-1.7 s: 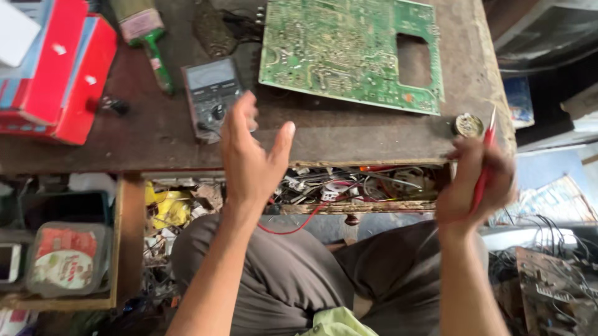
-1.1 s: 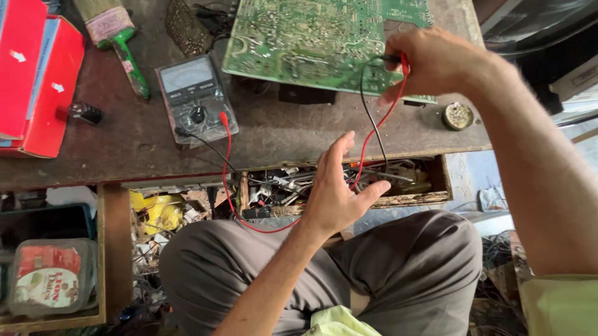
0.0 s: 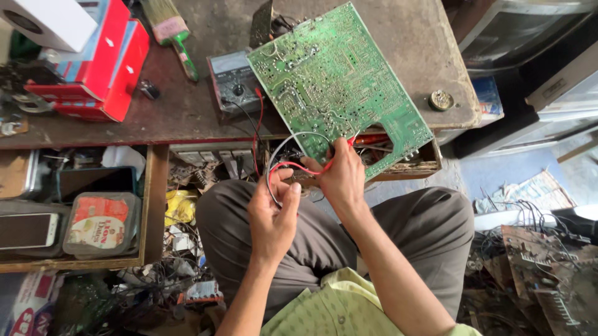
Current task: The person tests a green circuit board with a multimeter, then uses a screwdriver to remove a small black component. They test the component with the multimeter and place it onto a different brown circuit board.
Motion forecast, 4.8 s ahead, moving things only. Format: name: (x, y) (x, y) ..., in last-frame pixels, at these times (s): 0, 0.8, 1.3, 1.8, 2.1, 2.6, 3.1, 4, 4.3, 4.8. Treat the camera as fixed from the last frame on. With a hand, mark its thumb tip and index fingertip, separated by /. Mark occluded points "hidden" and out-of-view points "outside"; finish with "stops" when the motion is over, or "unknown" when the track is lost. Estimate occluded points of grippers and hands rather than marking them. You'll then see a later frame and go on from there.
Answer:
large green circuit board: (336, 91) (341, 98) (343, 96) (340, 116) (350, 123) (357, 120) stops
red multimeter probe: (348, 145) (456, 257) (423, 225) (422, 220) (459, 211) (401, 175) (434, 160) (380, 131) (377, 136) (370, 138)
black multimeter probe: (329, 154) (410, 247) (402, 232) (395, 226) (420, 213) (374, 183) (305, 160) (316, 131) (320, 136) (329, 141)
left hand: (295, 187)/(290, 174) (336, 140)/(276, 121) (310, 137)/(268, 102) (311, 171)/(270, 133) (317, 179)/(283, 136) (345, 188)/(334, 150) (317, 149)/(317, 134) (331, 120)/(325, 115) (336, 127)/(331, 123) (340, 133)/(338, 129)
right hand: (304, 161)/(334, 157) (453, 279)/(425, 264) (432, 250)/(403, 244) (418, 239)/(402, 236) (443, 215)/(440, 216) (363, 187)/(375, 178) (440, 171)/(407, 159) (370, 122)/(373, 118) (367, 128)/(374, 127) (360, 130)/(364, 129)

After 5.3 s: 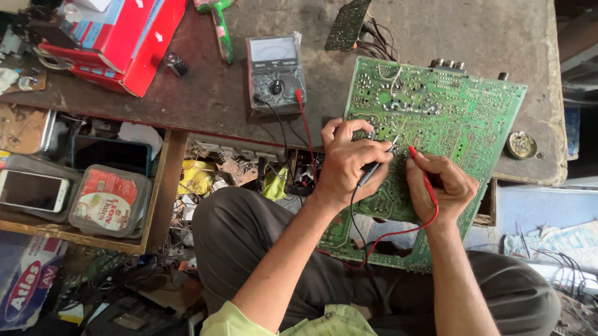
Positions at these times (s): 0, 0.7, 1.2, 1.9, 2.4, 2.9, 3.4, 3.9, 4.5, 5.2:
red multimeter probe: (422, 172) (434, 165) (431, 165) (434, 163) (433, 163) (428, 174) (418, 176) (422, 175) (430, 164) (417, 183)
black multimeter probe: (373, 166) (371, 168) (372, 168) (375, 165) (374, 165) (357, 166) (362, 172) (357, 168) (342, 166) (352, 170)
left hand: (388, 161)/(386, 158) (385, 163)/(385, 160) (384, 165)/(385, 159) (388, 160)/(387, 156) (387, 160)/(387, 156) (376, 157)/(372, 156) (379, 165)/(377, 164) (374, 155)/(372, 155) (358, 152)/(352, 153) (369, 160)/(363, 160)
right hand: (414, 159)/(419, 160) (421, 156)/(431, 148) (415, 155)/(428, 158) (418, 154)/(430, 157) (417, 154)/(429, 157) (415, 160)/(430, 171) (403, 158)/(418, 171) (410, 158)/(422, 167) (436, 161)/(429, 152) (410, 166)/(421, 178)

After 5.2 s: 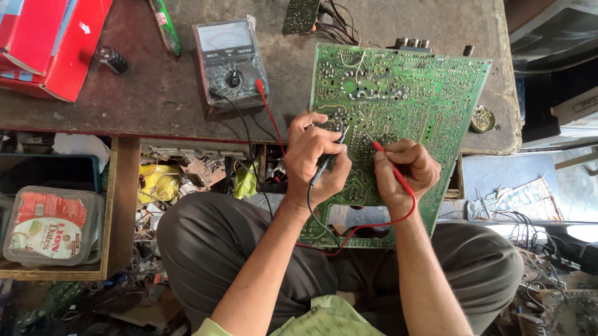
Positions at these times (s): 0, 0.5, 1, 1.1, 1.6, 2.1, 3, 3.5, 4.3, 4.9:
red multimeter probe: (391, 166) (387, 156) (390, 159) (390, 159) (388, 154) (388, 157) (390, 157) (390, 152) (378, 157) (375, 157)
left hand: (342, 148)/(336, 150) (341, 141)/(334, 141) (341, 140)/(335, 141) (341, 140)/(335, 142) (341, 139)/(336, 139) (343, 140)/(339, 140) (341, 141)/(339, 139) (337, 137)/(331, 138) (338, 139)/(331, 136) (336, 139)/(326, 130)
right hand: (382, 149)/(394, 161) (376, 140)/(385, 150) (381, 145)/(389, 152) (381, 145)/(389, 152) (377, 141)/(386, 147) (378, 143)/(385, 150) (382, 142)/(390, 148) (381, 138)/(389, 139) (369, 141)/(375, 141) (367, 142)/(372, 141)

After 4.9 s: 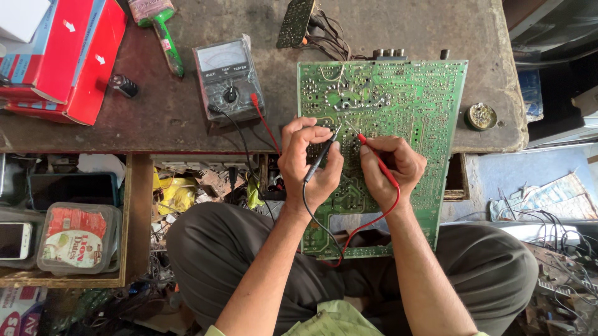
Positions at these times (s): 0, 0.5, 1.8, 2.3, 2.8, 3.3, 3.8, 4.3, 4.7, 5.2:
red multimeter probe: (377, 159) (375, 157) (405, 141) (400, 133) (395, 137) (395, 138) (392, 138) (409, 136) (389, 157) (383, 155)
black multimeter probe: (320, 157) (320, 157) (332, 159) (332, 158) (334, 156) (334, 158) (334, 158) (328, 157) (321, 156) (320, 158)
left hand: (335, 143)/(324, 135) (334, 143)/(324, 137) (344, 146)/(335, 133) (345, 145)/(337, 133) (345, 145)/(337, 131) (346, 148)/(336, 133) (344, 146)/(335, 132) (342, 144)/(327, 127) (337, 140)/(322, 130) (337, 143)/(322, 133)
right hand: (367, 144)/(372, 143) (364, 142)/(368, 140) (390, 132)/(400, 123) (379, 124)/(394, 124) (373, 130)/(393, 132) (372, 131)/(393, 132) (369, 131)/(390, 134) (387, 131)/(398, 125) (375, 145)/(382, 147) (370, 144)/(375, 142)

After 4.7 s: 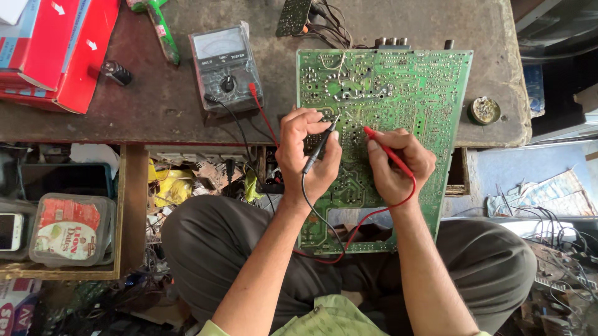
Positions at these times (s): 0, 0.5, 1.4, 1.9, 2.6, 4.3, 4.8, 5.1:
red multimeter probe: (387, 150) (380, 148) (381, 148) (376, 150) (384, 185) hidden hidden (103, 40)
black multimeter probe: (318, 149) (317, 151) (318, 151) (321, 154) (331, 189) (136, 47) stops
left hand: (334, 132)/(319, 122) (334, 136)/(319, 125) (334, 136)/(321, 126) (337, 137)/(325, 127) (345, 176)/(346, 157) outside unknown
right hand: (374, 138)/(380, 140) (368, 137)/(373, 135) (370, 136)/(376, 137) (364, 138)/(369, 136) (371, 178)/(380, 178) outside (585, 334)/outside (543, 323)/outside

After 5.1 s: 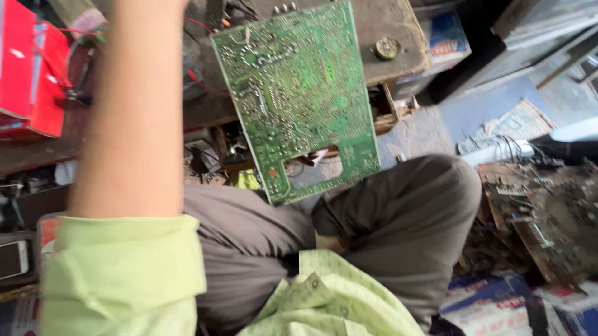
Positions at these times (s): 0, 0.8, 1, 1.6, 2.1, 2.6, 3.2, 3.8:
large green circuit board: (301, 101) (307, 107) (305, 112) (291, 122) (303, 125) (306, 123) (310, 118) (294, 114)
yellow-handled soldering iron: hidden hidden hidden hidden hidden hidden (424, 162) (440, 85)
right hand: (476, 205)/(560, 158) (364, 159)/(379, 142) (358, 162)/(375, 145) (363, 165)/(382, 135) (369, 145)/(358, 147) (316, 130)/(304, 135) (436, 148)/(416, 153) (455, 96)/(465, 88)

